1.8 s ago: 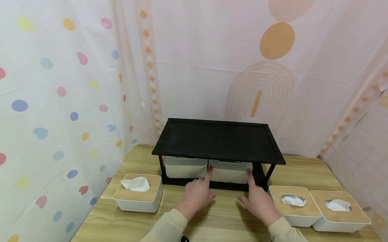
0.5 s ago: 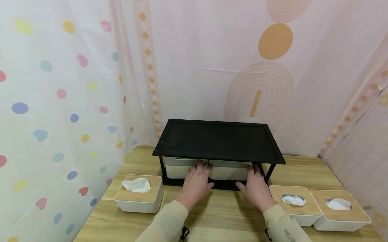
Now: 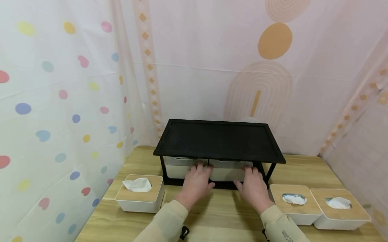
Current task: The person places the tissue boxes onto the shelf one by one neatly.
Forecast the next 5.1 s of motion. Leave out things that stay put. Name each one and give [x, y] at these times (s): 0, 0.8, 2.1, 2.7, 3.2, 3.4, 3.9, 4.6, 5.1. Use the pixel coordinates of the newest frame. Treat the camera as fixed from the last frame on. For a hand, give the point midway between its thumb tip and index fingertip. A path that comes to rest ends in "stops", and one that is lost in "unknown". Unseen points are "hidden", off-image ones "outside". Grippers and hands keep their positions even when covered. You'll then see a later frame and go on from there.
white tissue box with wooden lid: [141, 193] [141, 193] [146, 195] [195, 208] [201, 210] [201, 210] [201, 210] [201, 209] [200, 207]
left hand: [205, 174] [203, 175] [124, 184] [172, 199] stops
right hand: [231, 174] [234, 172] [194, 200] [209, 204] [215, 204] [215, 204] [213, 203] stops

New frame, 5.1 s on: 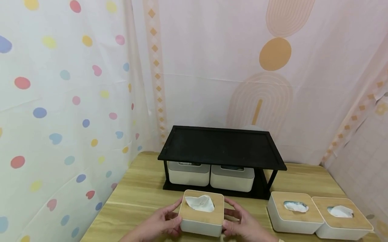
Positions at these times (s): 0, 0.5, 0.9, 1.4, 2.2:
white tissue box with wooden lid: [202, 212] [201, 206] [199, 199] [194, 188] [189, 163]
left hand: [173, 205] [172, 200] [171, 194] [166, 184] [159, 162]
right hand: [215, 205] [213, 198] [212, 191] [209, 182] [203, 158]

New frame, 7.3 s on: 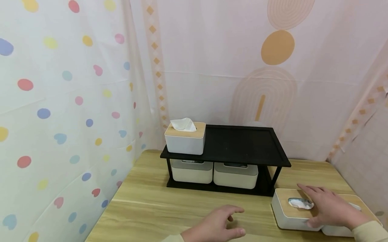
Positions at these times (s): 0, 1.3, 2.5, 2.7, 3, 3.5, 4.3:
white tissue box with wooden lid: [297, 209] [227, 207] [229, 206] [229, 206] [229, 206] [229, 207] [227, 196]
left hand: [235, 220] [203, 203] [200, 204] [201, 204] [200, 203] [200, 205] [196, 194]
right hand: [290, 202] [223, 201] [238, 198] [238, 198] [238, 198] [238, 198] [239, 187]

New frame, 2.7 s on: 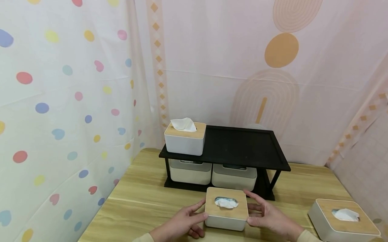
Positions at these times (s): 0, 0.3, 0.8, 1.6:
white tissue box with wooden lid: [227, 208] [227, 208] [227, 210] [226, 198]
left hand: [198, 205] [198, 205] [198, 206] [195, 196]
right hand: [236, 200] [236, 200] [236, 200] [238, 190]

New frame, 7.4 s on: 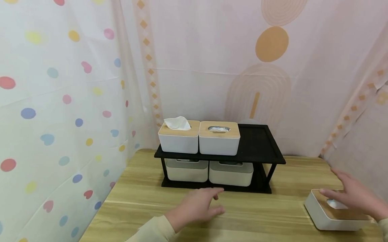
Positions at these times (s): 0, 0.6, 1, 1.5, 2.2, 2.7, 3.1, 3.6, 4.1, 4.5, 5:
white tissue box with wooden lid: [336, 210] [332, 209] [294, 208] [240, 207] [234, 204] [234, 204] [233, 203] [235, 202] [246, 197] [261, 185] [268, 170]
left hand: [216, 199] [221, 218] [223, 220] [216, 202] [209, 194] [207, 195] [206, 197] [208, 196] [217, 192] [228, 182] [236, 167]
right hand: [315, 176] [322, 189] [292, 190] [251, 201] [243, 199] [243, 198] [243, 199] [244, 198] [257, 193] [274, 183] [282, 170]

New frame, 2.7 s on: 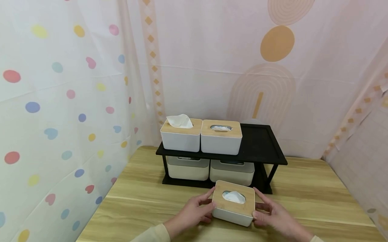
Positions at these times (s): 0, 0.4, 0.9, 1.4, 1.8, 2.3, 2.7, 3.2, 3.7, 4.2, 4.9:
white tissue box with wooden lid: [234, 203] [234, 202] [235, 201] [247, 197] [262, 185] [270, 170] [271, 160] [269, 152] [267, 150] [266, 147] [264, 143]
left hand: [207, 193] [206, 195] [208, 195] [217, 191] [229, 181] [237, 167] [240, 158] [244, 158] [240, 160] [237, 157] [236, 152]
right hand: [244, 198] [243, 199] [245, 198] [258, 193] [275, 184] [283, 171] [283, 161] [280, 153] [280, 154] [276, 157] [272, 154]

